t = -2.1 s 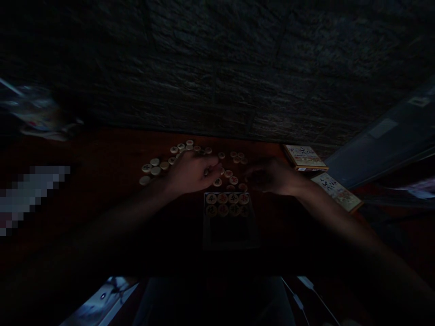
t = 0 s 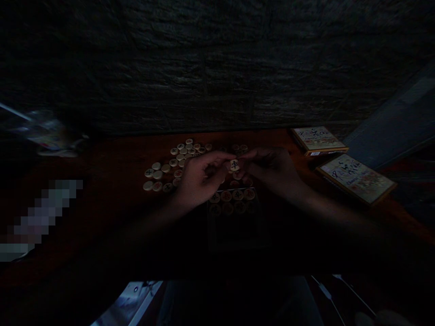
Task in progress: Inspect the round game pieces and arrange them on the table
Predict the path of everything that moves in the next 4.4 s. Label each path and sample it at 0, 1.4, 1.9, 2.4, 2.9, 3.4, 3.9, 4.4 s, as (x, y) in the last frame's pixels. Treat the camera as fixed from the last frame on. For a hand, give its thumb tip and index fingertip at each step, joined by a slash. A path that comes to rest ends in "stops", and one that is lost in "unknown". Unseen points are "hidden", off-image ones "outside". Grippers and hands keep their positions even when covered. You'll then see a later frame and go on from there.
round wooden Chinese chess piece with a dark character: (234, 166) (237, 166) (237, 165) (228, 146) (230, 149) (231, 151) (232, 152) (232, 155)
left hand: (231, 164)/(237, 160) (236, 172)/(241, 161) (237, 171)/(241, 159) (232, 150)/(231, 143) (234, 149)/(231, 147) (232, 151)/(233, 148) stops
right hand: (238, 163)/(237, 163) (237, 161)/(239, 162) (239, 161)/(239, 159) (230, 146)/(229, 144) (234, 149)/(233, 146) (234, 152)/(231, 149) (233, 151)/(230, 156) (232, 153)/(229, 156)

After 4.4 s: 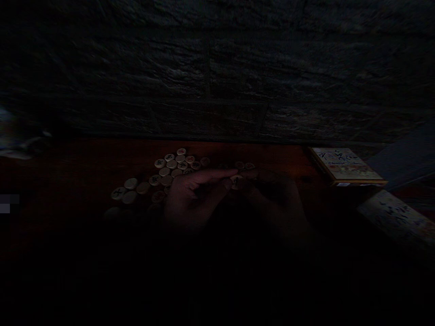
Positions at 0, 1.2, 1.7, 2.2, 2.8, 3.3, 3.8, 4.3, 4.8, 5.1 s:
right hand: (235, 181)/(230, 183) (230, 188)/(229, 182) (232, 186)/(229, 164) (234, 181)/(232, 175) (237, 180)/(229, 172) (234, 188)/(232, 171) (231, 183)/(233, 186) (237, 179)/(228, 176) (234, 185)/(235, 173) (236, 182)/(233, 172)

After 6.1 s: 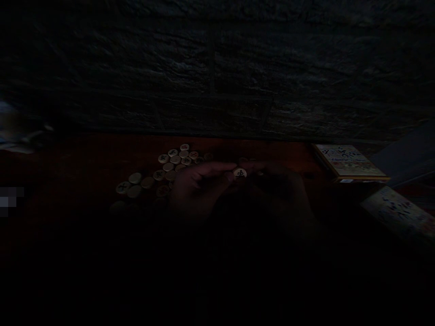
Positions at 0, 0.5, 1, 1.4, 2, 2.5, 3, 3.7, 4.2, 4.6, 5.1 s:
left hand: (242, 170)/(240, 167) (244, 174)/(242, 166) (243, 172)/(239, 165) (245, 174)/(239, 168) (249, 174)/(243, 170) (246, 171)/(244, 173) (244, 170)/(243, 174) (245, 171)/(245, 177) (244, 170)/(244, 183) (245, 171)/(246, 180) (248, 174)/(244, 178)
right hand: (240, 183)/(240, 170) (245, 171)/(240, 176) (243, 175)/(240, 168) (236, 186)/(239, 171) stops

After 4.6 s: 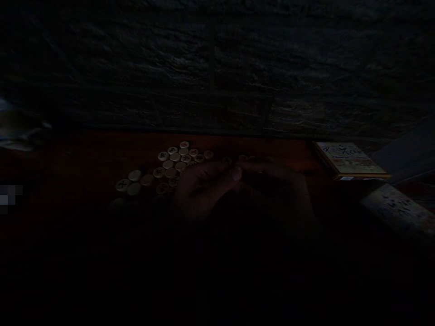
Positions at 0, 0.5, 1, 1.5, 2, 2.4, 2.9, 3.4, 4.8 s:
left hand: (245, 168)/(246, 178) (249, 171)/(244, 175) (246, 171)/(244, 176) (246, 170)/(245, 178) (247, 170)/(246, 178) (246, 170)/(246, 179) (248, 171)/(248, 177) (244, 168)/(245, 174) (251, 177)/(246, 174)

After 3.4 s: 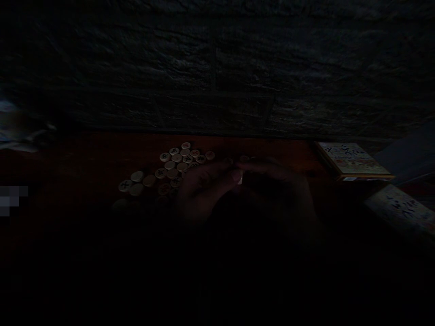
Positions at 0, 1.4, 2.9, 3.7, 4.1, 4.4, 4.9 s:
round wooden Chinese chess piece with a dark character: (241, 177) (242, 175) (242, 175) (244, 176) (249, 174) (241, 176) (241, 175)
left hand: (246, 169)/(246, 175) (253, 177)/(247, 175) (248, 173)/(251, 163) (237, 173)/(246, 167) (247, 178)/(250, 167) (248, 180)/(247, 169) (241, 169)/(241, 166)
right hand: (236, 189)/(236, 165) (238, 188)/(238, 168) (238, 177)/(241, 178) (235, 183)/(238, 175) (242, 176)/(235, 172) (244, 172)/(234, 180) (238, 180)/(232, 169)

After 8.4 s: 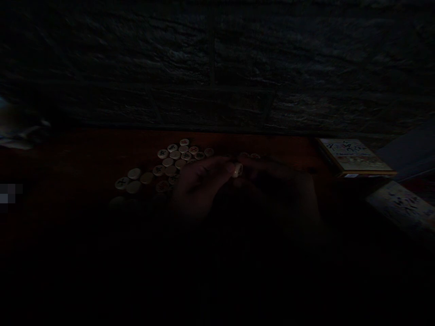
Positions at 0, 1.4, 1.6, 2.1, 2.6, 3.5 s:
left hand: (241, 162)/(245, 166) (220, 207)/(229, 206) (221, 223)/(234, 222) (221, 222)/(233, 224) (220, 228)/(234, 225) (210, 190)/(216, 188)
right hand: (238, 182)/(236, 160) (296, 268)/(280, 264) (290, 278)/(273, 261) unknown

